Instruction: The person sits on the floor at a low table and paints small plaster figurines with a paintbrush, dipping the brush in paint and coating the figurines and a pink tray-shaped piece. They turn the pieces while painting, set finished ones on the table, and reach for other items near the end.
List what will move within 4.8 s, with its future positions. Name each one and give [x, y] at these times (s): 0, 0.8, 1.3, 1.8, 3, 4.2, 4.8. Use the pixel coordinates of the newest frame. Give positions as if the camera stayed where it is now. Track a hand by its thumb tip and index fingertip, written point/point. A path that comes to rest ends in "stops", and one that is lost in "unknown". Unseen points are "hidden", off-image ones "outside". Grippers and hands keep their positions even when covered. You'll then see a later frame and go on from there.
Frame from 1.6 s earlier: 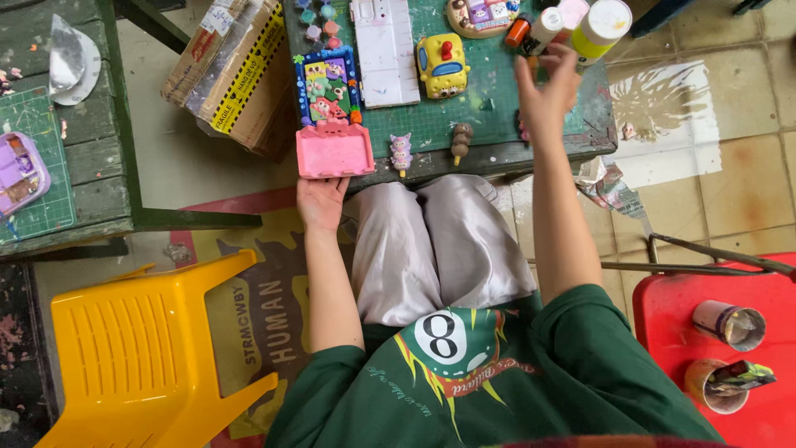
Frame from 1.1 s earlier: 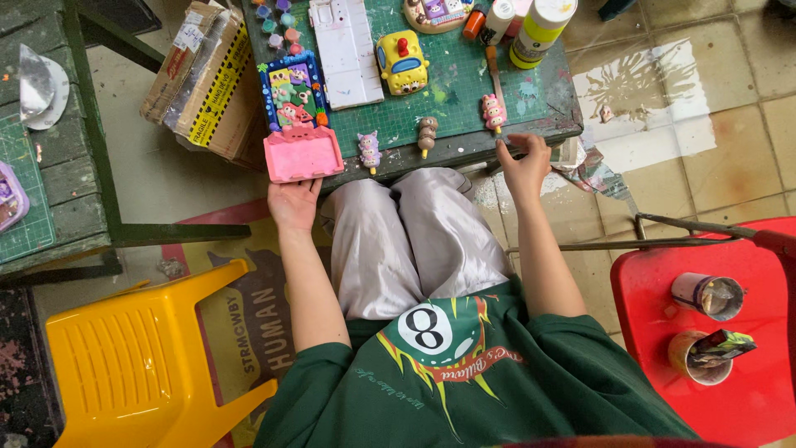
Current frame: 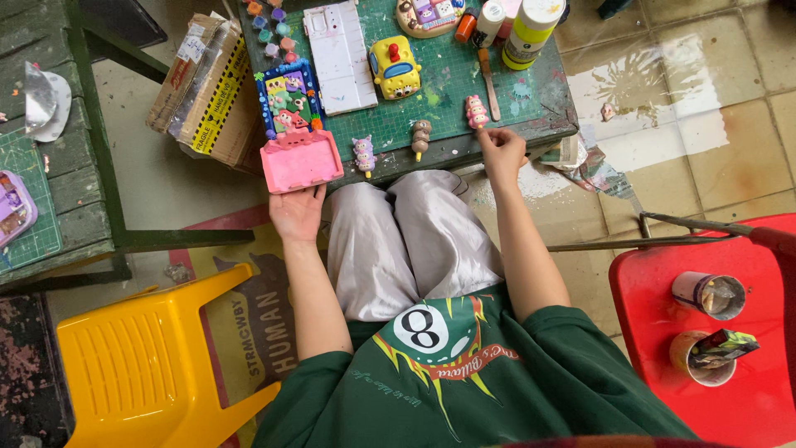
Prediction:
pink tray-shaped piece: [301, 162] [353, 150] [354, 150] [356, 150] [464, 104] [464, 100] [469, 100]
wooden paintbrush: [489, 85] [492, 93] [549, 92] stops
pink skewer figurine: [475, 112] [475, 112] [475, 112] [475, 112] [531, 122] [490, 96] [487, 98]
left hand: [272, 174]/[287, 149] [318, 175]/[331, 149] [320, 175]/[333, 148] [321, 176]/[334, 150] [418, 118]/[436, 100] [432, 134]/[451, 122] [452, 149]/[464, 141]
right hand: [477, 122]/[482, 130] [502, 117]/[509, 119] [548, 111]/[558, 113] [457, 138]/[467, 132] [534, 140]/[530, 144] [490, 106]/[495, 108] [486, 117]/[490, 120]

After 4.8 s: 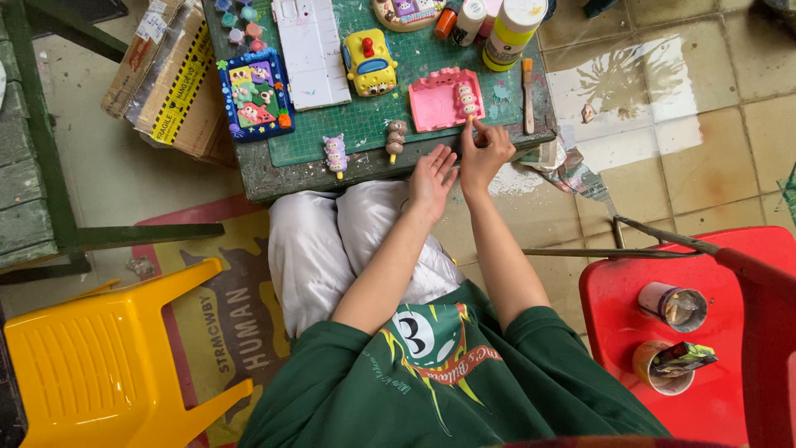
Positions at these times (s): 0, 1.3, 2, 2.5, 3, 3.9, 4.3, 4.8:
brown skewer figurine: [396, 138] [409, 136] [450, 105] stops
purple skewer figurine: [335, 154] [335, 154] [335, 154] [335, 154] [335, 154] [339, 151] [341, 148] [390, 125]
left hand: [432, 147]/[445, 138] [380, 176]/[383, 159] [411, 160]/[424, 147] [403, 164]/[410, 152] [381, 167]/[384, 153] [324, 149]/[337, 141] [323, 151]/[339, 141] [360, 143]/[379, 124]
right hand: [467, 116]/[471, 119] [416, 148]/[414, 153] [456, 117]/[453, 123] [453, 114]/[454, 127] [430, 147]/[431, 149] [356, 160]/[366, 162] [358, 154]/[361, 156] [407, 145]/[402, 142]

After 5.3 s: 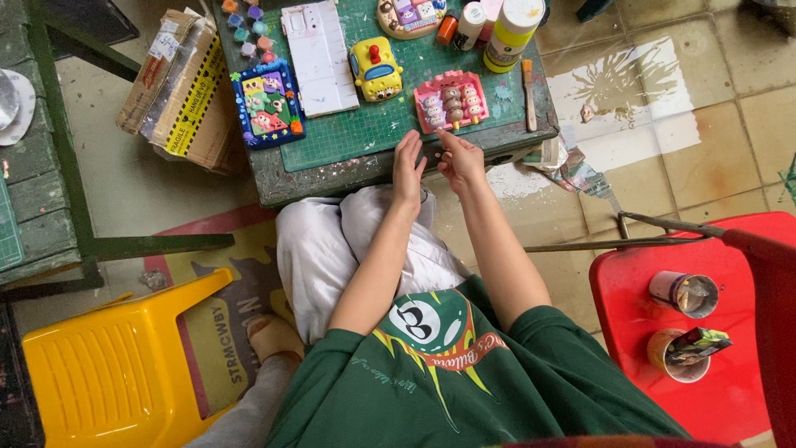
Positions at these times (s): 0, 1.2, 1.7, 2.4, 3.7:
left hand: [406, 136]/[413, 121] [410, 140]/[413, 127] [411, 136]/[412, 123] [399, 122]/[398, 110] [383, 139]/[384, 126]
right hand: [438, 125]/[448, 138] [435, 132]/[434, 141] [486, 137]/[499, 126] [479, 108]/[495, 95] [427, 163]/[427, 145]

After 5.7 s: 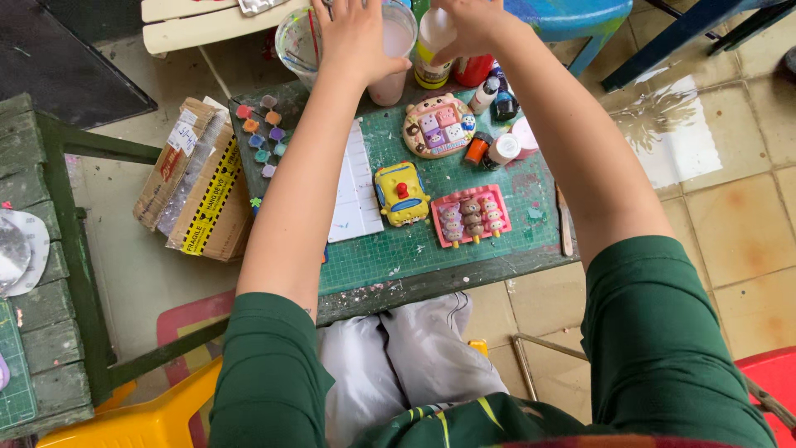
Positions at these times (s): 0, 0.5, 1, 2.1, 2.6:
small orange paint bottle: [478, 148] [478, 148] [467, 130] [489, 113] [485, 104]

